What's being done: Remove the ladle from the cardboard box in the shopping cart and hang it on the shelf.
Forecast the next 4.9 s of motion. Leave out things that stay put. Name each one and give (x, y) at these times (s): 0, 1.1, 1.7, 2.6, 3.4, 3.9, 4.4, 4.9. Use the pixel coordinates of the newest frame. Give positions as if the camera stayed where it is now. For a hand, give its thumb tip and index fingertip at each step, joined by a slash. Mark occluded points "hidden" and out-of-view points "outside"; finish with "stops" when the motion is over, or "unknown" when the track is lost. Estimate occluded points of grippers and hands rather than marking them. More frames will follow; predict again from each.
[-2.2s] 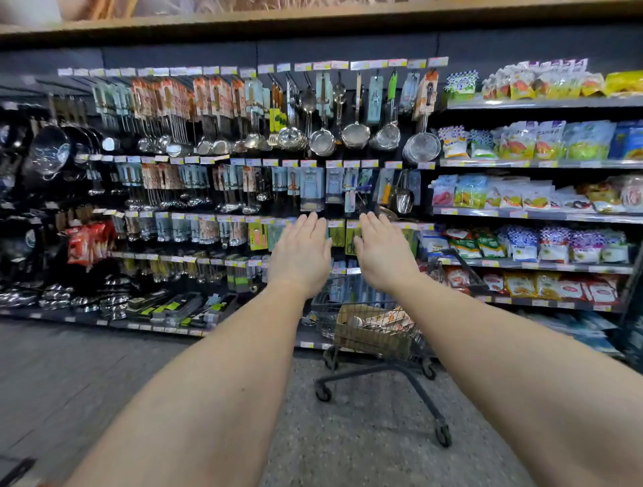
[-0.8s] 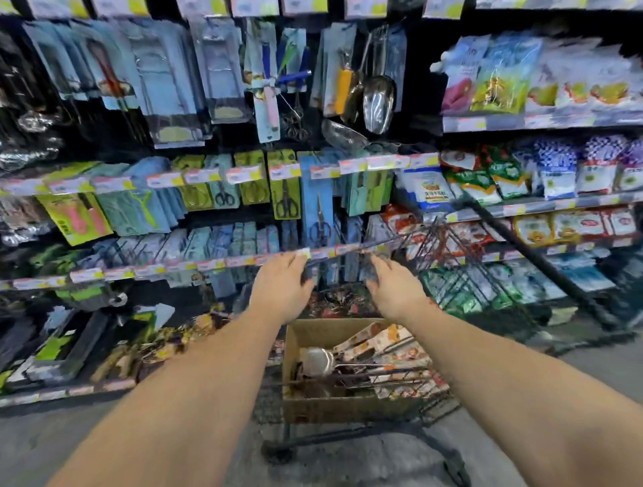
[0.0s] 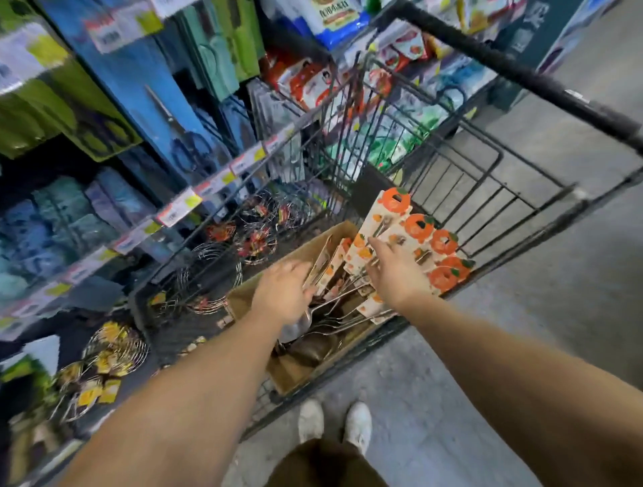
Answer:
steel spatula with orange-print card: hidden (386, 305) (377, 308) (375, 317) (391, 276) (398, 289) (395, 292) (347, 262)
steel spatula with orange-print card: hidden hidden hidden hidden (388, 295) (374, 301) (352, 286) (277, 241)
left hand: (318, 282)/(310, 259) (324, 311)/(331, 294) (320, 309)/(318, 303) (330, 335)/(327, 342) (321, 319)/(325, 308) (350, 326)/(353, 320) (334, 311)/(335, 310) (280, 271)/(282, 267)
right hand: (369, 261)/(371, 232) (347, 297)/(366, 285) (345, 303)/(358, 301) (350, 312)/(359, 309) (359, 285)/(361, 288) (363, 300)/(362, 303) (356, 302)/(352, 303) (303, 277)/(311, 277)

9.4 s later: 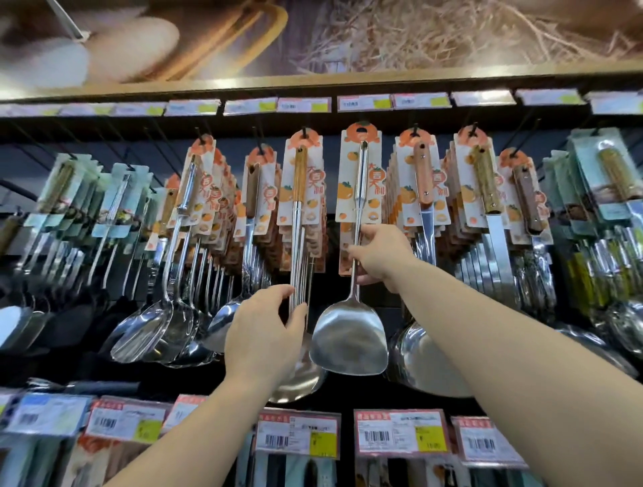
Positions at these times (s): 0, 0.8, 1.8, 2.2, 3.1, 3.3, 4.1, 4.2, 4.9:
left hand: (303, 301)/(293, 282) (309, 304)/(296, 278) outside unknown
right hand: (349, 248)/(354, 226) (355, 261)/(353, 250) outside unknown

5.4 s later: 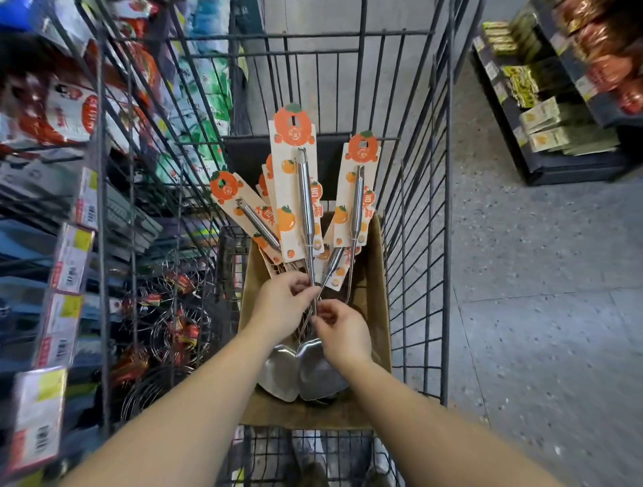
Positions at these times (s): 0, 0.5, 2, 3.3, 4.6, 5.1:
steel spatula with orange-print card: (309, 256) (281, 252) hidden hidden hidden hidden
left hand: (317, 287)/(315, 284) (282, 289)/(282, 283) unknown
right hand: (311, 313)/(311, 304) (345, 289)/(353, 280) unknown

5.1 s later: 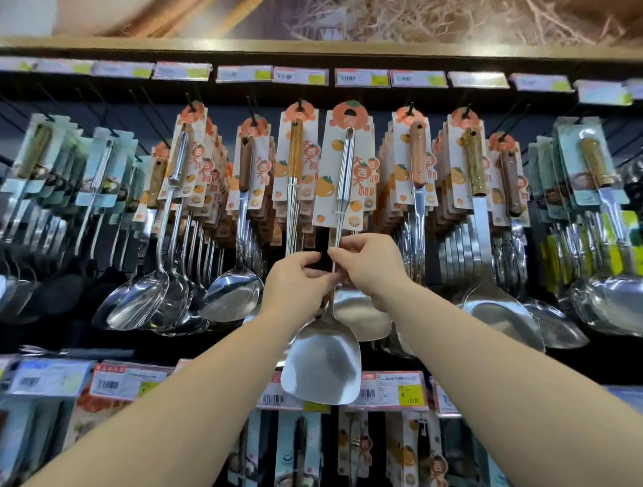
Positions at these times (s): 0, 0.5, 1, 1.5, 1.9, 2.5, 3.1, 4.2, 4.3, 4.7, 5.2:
steel spatula with orange-print card: (337, 246) (358, 223) (357, 228) (356, 217) stops
left hand: (343, 272)/(325, 254) (301, 274)/(286, 244) (301, 281)/(285, 250) (345, 281)/(329, 254) (559, 343)/(532, 307) unknown
right hand: (329, 250)/(333, 262) (353, 219)/(354, 226) (349, 221)/(356, 219) (373, 260)/(381, 241) (587, 346)/(595, 335) unknown

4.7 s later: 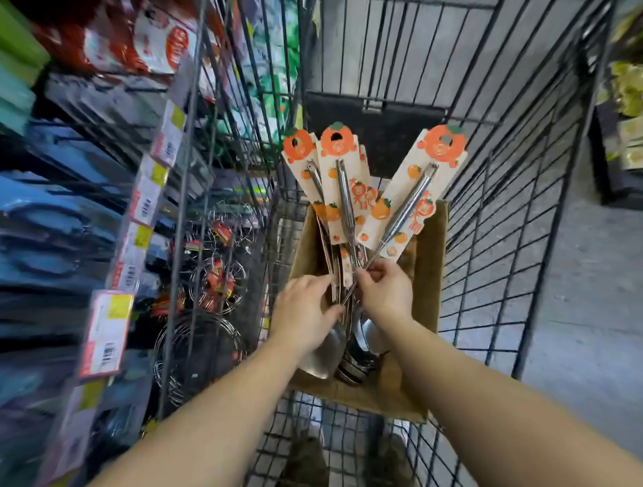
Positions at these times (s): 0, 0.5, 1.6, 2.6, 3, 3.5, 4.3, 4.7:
steel spatula with orange-print card: (378, 251) (322, 212) (297, 215) hidden hidden hidden hidden hidden
steel spatula with orange-print card: (352, 246) (352, 246) (378, 227) hidden hidden hidden hidden hidden
left hand: (344, 301)/(332, 267) (305, 272)/(304, 267) (283, 287)/(281, 281) unknown
right hand: (358, 265)/(362, 269) (391, 267)/(391, 261) (354, 275)/(354, 277) unknown

